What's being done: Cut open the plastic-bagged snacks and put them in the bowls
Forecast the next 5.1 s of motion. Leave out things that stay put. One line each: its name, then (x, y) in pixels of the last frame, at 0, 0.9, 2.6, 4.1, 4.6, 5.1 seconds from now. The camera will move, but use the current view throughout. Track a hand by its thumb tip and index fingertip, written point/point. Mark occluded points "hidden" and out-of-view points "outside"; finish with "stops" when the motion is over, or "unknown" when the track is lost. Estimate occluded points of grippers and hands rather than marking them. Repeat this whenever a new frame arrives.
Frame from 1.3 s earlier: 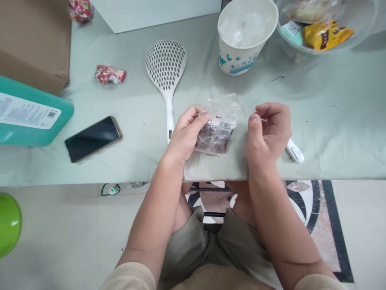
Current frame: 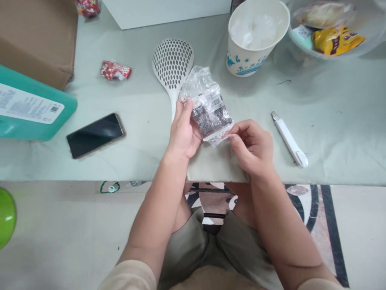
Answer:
dark brown snack packet: (212, 115) (225, 133) hidden (224, 133) (222, 134) (227, 135)
clear plastic wrap: (206, 106) (224, 127) (250, 108) (218, 141) (214, 142) (220, 139)
left hand: (190, 94)/(193, 98) (214, 105)/(217, 114) (222, 133)/(218, 130) (202, 125)/(209, 117) (189, 119)/(196, 111) (218, 136)/(225, 128)
right hand: (229, 137)/(228, 139) (228, 128)/(227, 123) unknown

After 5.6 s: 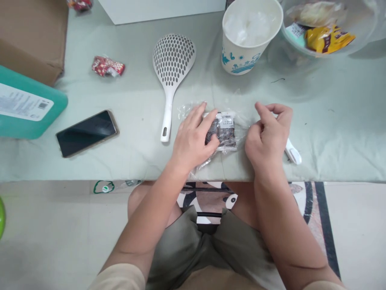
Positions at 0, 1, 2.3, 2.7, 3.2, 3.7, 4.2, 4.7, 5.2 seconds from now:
dark brown snack packet: (222, 131) (221, 132) (220, 131) (216, 132) (219, 132) (227, 127) (334, 54) outside outside
clear plastic wrap: (222, 137) (224, 141) (219, 139) (219, 137) (219, 141) (223, 145) (223, 139) stops
left hand: (209, 134)/(217, 111) (227, 156)/(228, 119) (225, 145)/(221, 115) (220, 140)/(215, 110) (221, 134)/(217, 113) (221, 134)/(217, 110) stops
right hand: (257, 123)/(250, 104) (238, 138)/(240, 126) (235, 120)/(238, 97) (214, 143)/(208, 120) (217, 145)/(211, 119) (234, 133)/(223, 122) (375, 47)/(337, 45) (348, 14)/outside (330, 39)/(349, 7)

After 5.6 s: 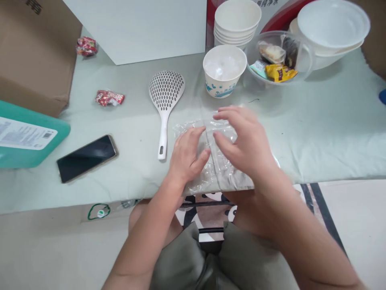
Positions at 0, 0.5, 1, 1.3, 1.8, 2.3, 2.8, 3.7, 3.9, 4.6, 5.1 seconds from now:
clear plastic wrap: (212, 155) (214, 153) (207, 168) (206, 164) (199, 150) (201, 149) (190, 141) (205, 143) (207, 144) (204, 147) (200, 142)
left hand: (211, 150)/(206, 129) (209, 147)/(204, 131) (199, 148)/(195, 126) (194, 140)/(189, 139) (173, 122)/(165, 132) (170, 121)/(164, 134) (151, 114)/(151, 129) (186, 151)/(178, 129) (182, 146)/(177, 131) (159, 122)/(157, 133) (148, 120)/(152, 131)
right hand: (222, 130)/(217, 117) (228, 139)/(234, 122) (224, 142)/(214, 136) (231, 138)/(234, 120) (227, 129)/(221, 140) (240, 126)/(230, 138) (217, 141)/(214, 141) (235, 137)/(237, 122) (238, 133)/(236, 126) (248, 124)/(247, 128) (231, 131)/(233, 125)

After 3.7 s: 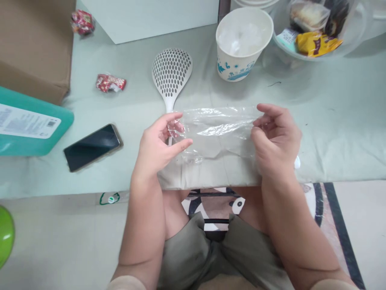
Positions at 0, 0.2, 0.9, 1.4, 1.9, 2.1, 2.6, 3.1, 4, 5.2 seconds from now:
clear plastic wrap: (214, 134) (217, 135) (215, 138) (209, 132) (208, 130) (213, 125) (213, 132) (201, 134) (203, 163) (204, 150)
left hand: (194, 142)/(184, 117) (188, 137)/(183, 119) (161, 107)/(161, 121) (149, 105)/(155, 118) (145, 103)/(151, 116) (163, 112)/(171, 116) (171, 120)/(167, 120) (166, 116)/(150, 125) (192, 128)/(177, 112) (154, 120)/(152, 102)
right hand: (250, 126)/(254, 108) (254, 122)/(253, 113) (271, 110)/(269, 116) (249, 119)/(250, 112) (244, 125)/(249, 128) (249, 120)/(253, 124) (254, 118)/(251, 117) (253, 126)/(247, 150) (196, 179)/(207, 184) (213, 207)/(214, 216)

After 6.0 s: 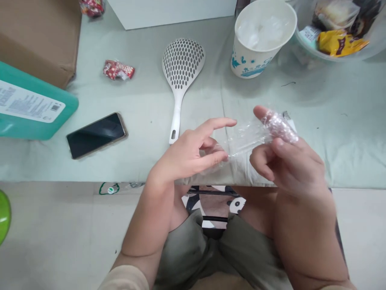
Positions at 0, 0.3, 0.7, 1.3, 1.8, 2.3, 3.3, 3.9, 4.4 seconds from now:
clear plastic wrap: (253, 137) (230, 152) (232, 158) (228, 146) (232, 144) (225, 142) (224, 144) (222, 136) (226, 135)
left hand: (226, 156)/(237, 124) (232, 171)/(237, 161) (216, 159)/(234, 147) (215, 131)/(232, 131) (223, 160)/(228, 116) (218, 155)/(222, 111) (227, 150)/(232, 139) (231, 139)/(225, 139) (231, 139)/(222, 145)
right hand: (269, 138)/(246, 112) (236, 138)/(225, 119) (227, 144)/(220, 153) (215, 171)/(226, 175) (221, 165)/(205, 147) (228, 157)/(209, 138) (224, 158)/(227, 164) (224, 141)/(224, 138) (230, 136)/(233, 129)

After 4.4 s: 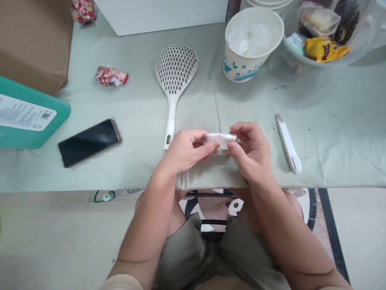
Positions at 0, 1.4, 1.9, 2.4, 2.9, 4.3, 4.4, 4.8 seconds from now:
clear plastic wrap: (221, 140) (218, 144) (228, 142) (252, 101) (255, 35) hidden hidden hidden
left hand: (225, 144)/(217, 149) (220, 143)/(221, 148) (225, 147)/(223, 146) (221, 114)/(223, 115) (212, 108)/(213, 121) (225, 110)/(221, 116) (216, 100)/(215, 107) (172, 91)/(167, 93)
right hand: (224, 141)/(228, 134) (217, 145)/(218, 142) (225, 147)/(223, 144) (252, 100)/(251, 105) (260, 43)/(260, 31) (255, 107)/(256, 118) (249, 109)/(249, 129) (228, 129)/(226, 150)

